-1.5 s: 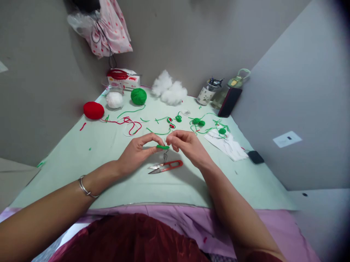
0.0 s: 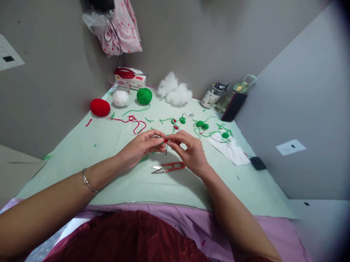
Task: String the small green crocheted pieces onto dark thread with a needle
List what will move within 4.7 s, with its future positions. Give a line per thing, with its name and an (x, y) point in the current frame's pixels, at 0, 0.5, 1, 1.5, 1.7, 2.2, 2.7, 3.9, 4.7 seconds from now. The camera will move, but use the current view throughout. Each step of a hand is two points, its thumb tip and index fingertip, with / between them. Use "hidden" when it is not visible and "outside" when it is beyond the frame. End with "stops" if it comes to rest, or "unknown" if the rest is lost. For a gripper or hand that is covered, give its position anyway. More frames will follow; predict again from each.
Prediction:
metal sewing needle: hidden (167, 141) (173, 139) (171, 140) (171, 140) (169, 141) (170, 142) (169, 148) hidden
left hand: (167, 140)/(167, 139) (165, 135)/(162, 142) (165, 138)/(162, 139) (163, 136)/(160, 137) (163, 137)/(159, 138) (163, 138)/(162, 140) (165, 141)/(165, 140) (167, 146)/(167, 146) (169, 143)/(164, 143)
right hand: (169, 142)/(165, 140) (167, 141)/(166, 140) (171, 138)/(171, 138) (174, 141)/(171, 145) (174, 141)/(172, 146) (173, 142)/(172, 145) (172, 141)/(172, 144) (170, 147)/(171, 148) (167, 144)/(164, 148)

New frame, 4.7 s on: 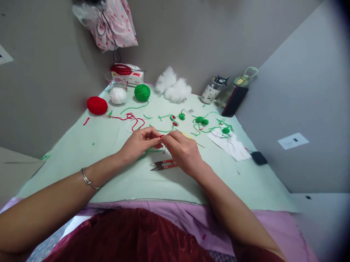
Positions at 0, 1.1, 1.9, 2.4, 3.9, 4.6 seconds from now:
green and red crocheted watermelon slice: (162, 137) (154, 125) (155, 125) (156, 129) (155, 129) (156, 132)
red-handled thread snips: (165, 165) (165, 165) (170, 138) (171, 134) (170, 134) (169, 136)
green yarn strand: (164, 149) (161, 144) (153, 147) (153, 149) (151, 149) (150, 153)
left hand: (167, 139)/(162, 140) (155, 125)/(153, 128) (155, 125)/(153, 128) (158, 128)/(153, 131) (156, 125)/(151, 131) (157, 127)/(154, 133)
right hand: (165, 141)/(162, 145) (172, 140)/(172, 142) (174, 140)/(170, 144) (172, 138)/(168, 131) (170, 138)/(168, 133) (168, 140)/(167, 135)

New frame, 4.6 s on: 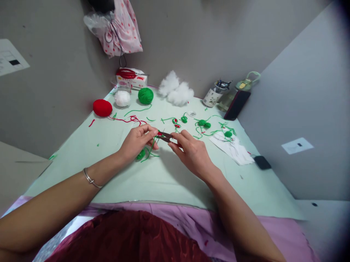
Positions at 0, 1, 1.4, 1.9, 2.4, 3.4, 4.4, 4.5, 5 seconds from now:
green and red crocheted watermelon slice: (159, 135) (165, 140) (164, 137) (155, 125) (139, 111) hidden hidden hidden (158, 128)
red-handled thread snips: (172, 139) (178, 137) (181, 135) (174, 140) (179, 161) stops
metal sewing needle: hidden hidden hidden hidden hidden (183, 126) (186, 121) (188, 117) (204, 118)
green yarn strand: (154, 155) hidden hidden (163, 149) (163, 149) (173, 141) (171, 140) (171, 140) (169, 110)
left hand: (160, 130)/(157, 135) (165, 136)/(163, 140) (165, 136)/(161, 140) (153, 124)/(153, 127) (138, 110)/(137, 112) (171, 133)/(172, 124) (184, 129)/(183, 129) (184, 129)/(181, 131) (153, 97)/(148, 98)
right hand: (171, 143)/(170, 138) (166, 140)/(168, 145) (171, 135)/(169, 140) (169, 138)/(171, 145) (161, 140)/(163, 139) (180, 129)/(180, 129) (182, 123)/(179, 123) (184, 123)/(181, 123) (201, 118)/(203, 121)

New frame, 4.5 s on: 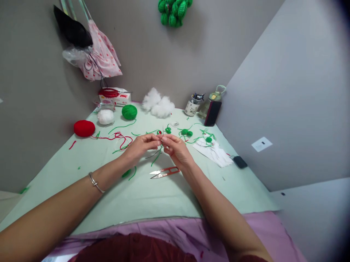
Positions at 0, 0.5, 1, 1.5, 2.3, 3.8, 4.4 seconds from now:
black thread spool: hidden hidden hidden hidden hidden (156, 139) (137, 132)
metal sewing needle: (163, 133) (180, 131) (169, 144) (170, 140) (181, 165) stops
green yarn strand: (151, 155) (148, 127) (179, 139) (208, 150) (199, 153) stops
left hand: (163, 143)/(161, 144) (132, 117)/(128, 117) (211, 121)/(210, 121) (192, 111)/(190, 115) (148, 141)/(146, 141) (149, 137)/(147, 150) (129, 133)/(126, 145)
right hand: (162, 137)/(160, 137) (179, 130)/(182, 132) (166, 139)/(168, 140) (166, 138)/(167, 141) (194, 160)/(191, 160) (160, 134)/(155, 135) (175, 131)/(176, 136)

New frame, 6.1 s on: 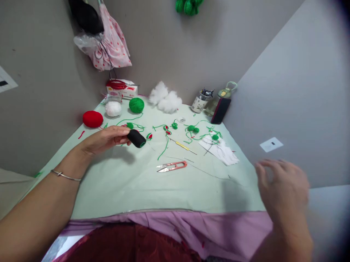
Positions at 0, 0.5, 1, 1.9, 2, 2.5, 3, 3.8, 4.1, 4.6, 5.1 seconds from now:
black thread spool: (137, 138) (123, 126) (107, 112) (155, 142) (157, 143) (164, 144) (190, 154) (194, 157) (220, 158) (189, 159) (223, 163)
right hand: (249, 165)/(250, 168) (153, 164)/(147, 172) (193, 172)/(184, 161) (164, 158)/(160, 150) (163, 158)/(159, 150) (171, 152)/(164, 147) (199, 154)/(194, 160) (205, 159)/(198, 161) (230, 162)/(225, 166) (199, 162)/(192, 162) (231, 167)/(227, 171)

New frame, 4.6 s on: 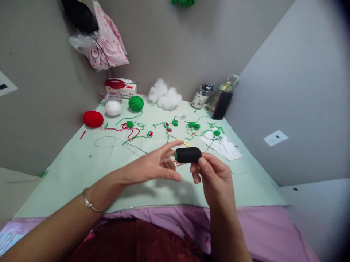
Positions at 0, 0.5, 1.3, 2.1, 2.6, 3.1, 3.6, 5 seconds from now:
red-handled thread snips: (175, 164) (175, 164) (175, 164) (175, 164) (175, 164) (175, 164) (175, 164) (202, 163)
black thread spool: (188, 155) (224, 158) (222, 159) (204, 157) (226, 157) (216, 159) (214, 157) (158, 127)
left hand: (185, 177)/(188, 147) (85, 138)/(86, 141) (93, 126)/(99, 133) (172, 161)/(172, 174) (110, 137)/(108, 123) (150, 151)/(151, 165) unknown
right hand: (199, 157)/(192, 157) (233, 162)/(229, 166) (231, 162)/(227, 165) (214, 157)/(207, 161) (236, 159)/(231, 166) (227, 162)/(220, 164) (225, 159)/(218, 163) (203, 160)/(196, 163)

